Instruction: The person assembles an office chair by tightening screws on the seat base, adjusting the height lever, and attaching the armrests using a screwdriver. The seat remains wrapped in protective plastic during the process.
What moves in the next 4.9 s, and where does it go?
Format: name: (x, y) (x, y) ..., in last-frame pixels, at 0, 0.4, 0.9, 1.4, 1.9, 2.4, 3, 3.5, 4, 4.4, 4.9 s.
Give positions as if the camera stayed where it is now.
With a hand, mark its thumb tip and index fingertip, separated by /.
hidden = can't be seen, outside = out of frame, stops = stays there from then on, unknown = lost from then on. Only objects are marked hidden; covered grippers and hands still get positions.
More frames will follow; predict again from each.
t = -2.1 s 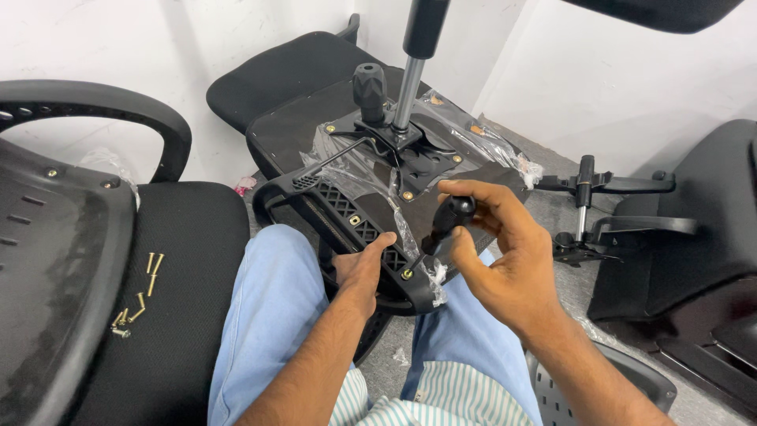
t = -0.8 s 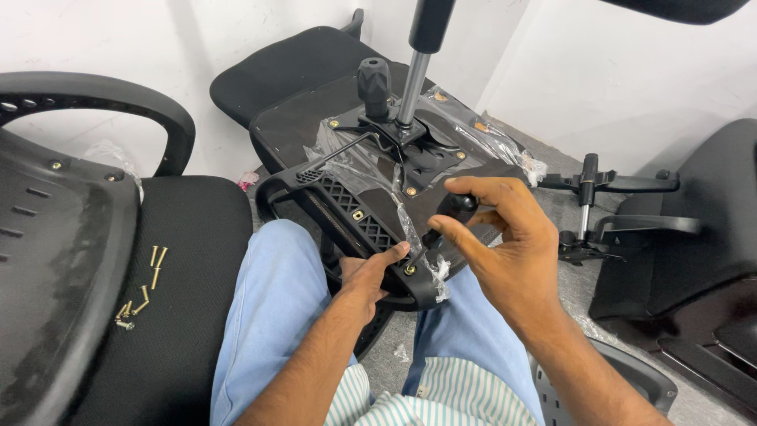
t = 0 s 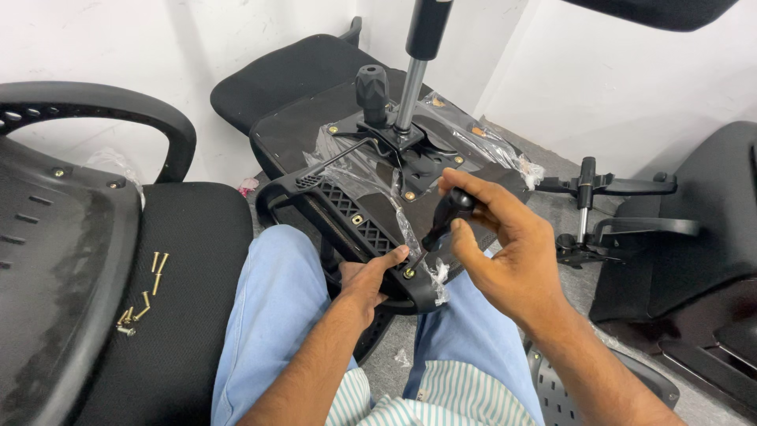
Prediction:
right hand: (455, 224)/(449, 175) (454, 222)/(454, 181) (445, 226)/(453, 187) (435, 226)/(438, 184) (437, 228)/(439, 191) (440, 221)/(443, 194) (451, 221)/(448, 179) (449, 221)/(442, 185) (452, 219)/(450, 182) stops

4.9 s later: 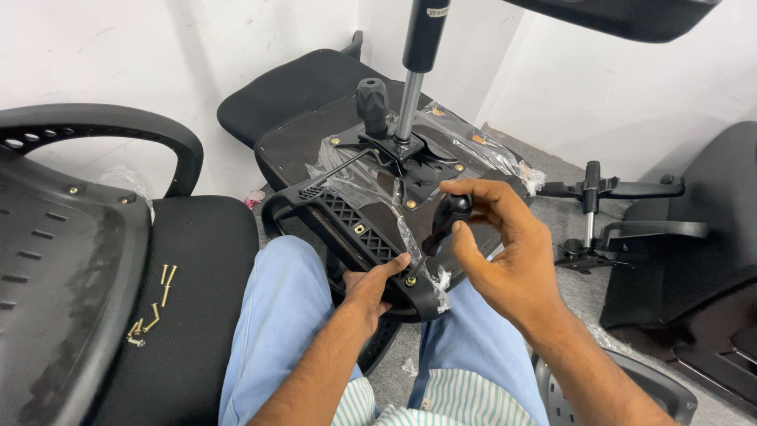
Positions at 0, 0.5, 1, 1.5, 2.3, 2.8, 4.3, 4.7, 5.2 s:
right hand: (453, 226)/(450, 186) (445, 230)/(441, 195) (446, 233)/(444, 189) (448, 229)/(445, 189) (442, 230)/(450, 193) (443, 230)/(451, 194) (445, 227)/(460, 199) (444, 229)/(458, 192) (443, 230)/(459, 199)

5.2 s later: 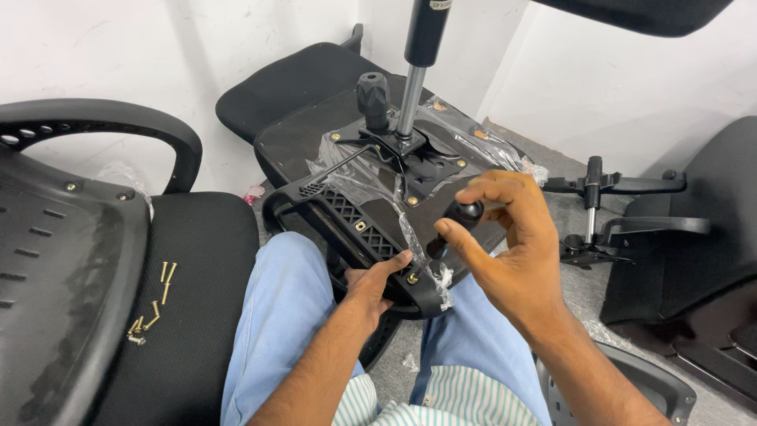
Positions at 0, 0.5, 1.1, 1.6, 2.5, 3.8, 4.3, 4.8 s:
right hand: (445, 228)/(462, 196) (464, 233)/(452, 194) (458, 227)/(455, 183) (457, 229)/(446, 195) (428, 241)/(448, 199) (452, 230)/(451, 186) (450, 228)/(455, 189) (453, 221)/(459, 185)

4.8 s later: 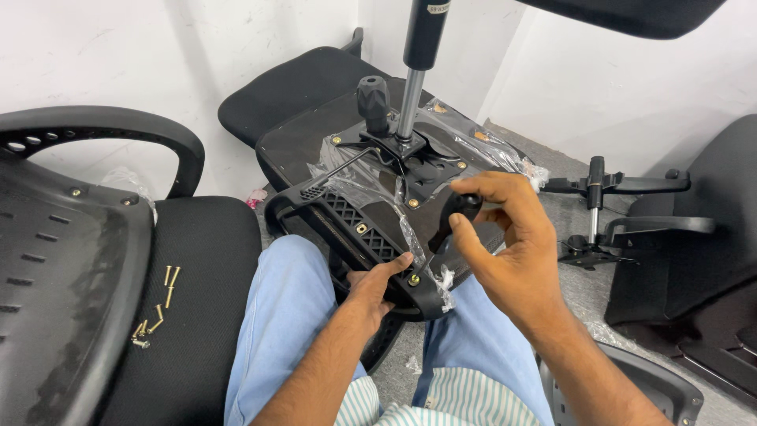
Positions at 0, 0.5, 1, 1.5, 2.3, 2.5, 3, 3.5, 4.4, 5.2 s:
right hand: (454, 222)/(460, 187) (450, 223)/(460, 189) (449, 222)/(457, 188) (447, 224)/(456, 189) (465, 222)/(463, 183) (441, 230)/(459, 191) (454, 230)/(458, 190) (451, 228)/(455, 188) (452, 227)/(451, 185) (443, 236)/(456, 193)

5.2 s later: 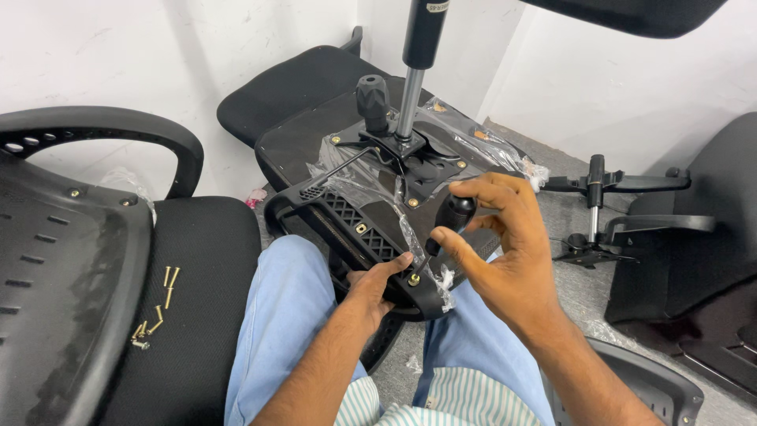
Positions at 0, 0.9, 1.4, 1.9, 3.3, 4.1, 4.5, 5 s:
black-handled screwdriver: (441, 234) (479, 234) (457, 243) (432, 270) (421, 276) (421, 277) (439, 254) (469, 285)
brass screw: (414, 278) (415, 277) (412, 277) hidden hidden hidden (406, 252) (409, 245)
left hand: (411, 259)/(366, 272) (416, 282)/(418, 268) (426, 283)/(404, 272) (389, 249)/(389, 266) (400, 256)/(394, 270) (399, 255)/(388, 271) (400, 254)/(391, 269) (388, 249)/(361, 247)
right hand: (443, 236)/(457, 193) (484, 213)/(479, 171) (453, 237)/(441, 231) (409, 282)/(429, 277) (420, 287)/(415, 278) (420, 289)/(414, 279) (418, 259)/(418, 253) (418, 252)/(421, 250)

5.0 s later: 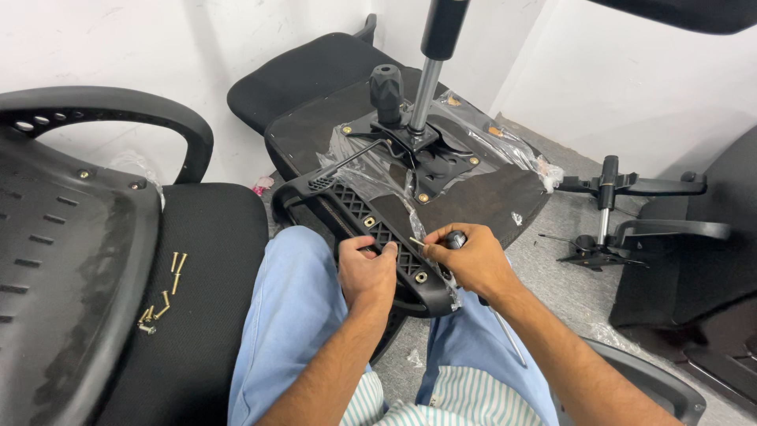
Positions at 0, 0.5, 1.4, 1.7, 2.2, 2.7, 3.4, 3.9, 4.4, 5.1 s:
black-handled screwdriver: (477, 284) (476, 259) (446, 204) (432, 202) (419, 262) (348, 263) (261, 300) (247, 297) (250, 283) (472, 239)
brass screw: (416, 241) (406, 234) (393, 229) (398, 213) (359, 211) (270, 228) (177, 286) (160, 286) (162, 267) hidden
left hand: (396, 245)/(367, 242) (399, 222)/(404, 232) (396, 230)/(399, 229) (396, 214)/(399, 215) (356, 210)/(366, 207) (268, 226)/(276, 224) (172, 289)/(176, 289) (164, 288)/(167, 283) (168, 287)/(165, 271) (375, 249)/(340, 244)
right hand: (426, 249)/(428, 247) (425, 222)/(428, 222) (432, 205)/(434, 198) (410, 203)/(412, 200) (367, 211)/(363, 213) (272, 239)/(273, 229) (181, 295)/(190, 290) (174, 288)/(172, 286) (179, 261)/(175, 255) (422, 215)/(425, 217)

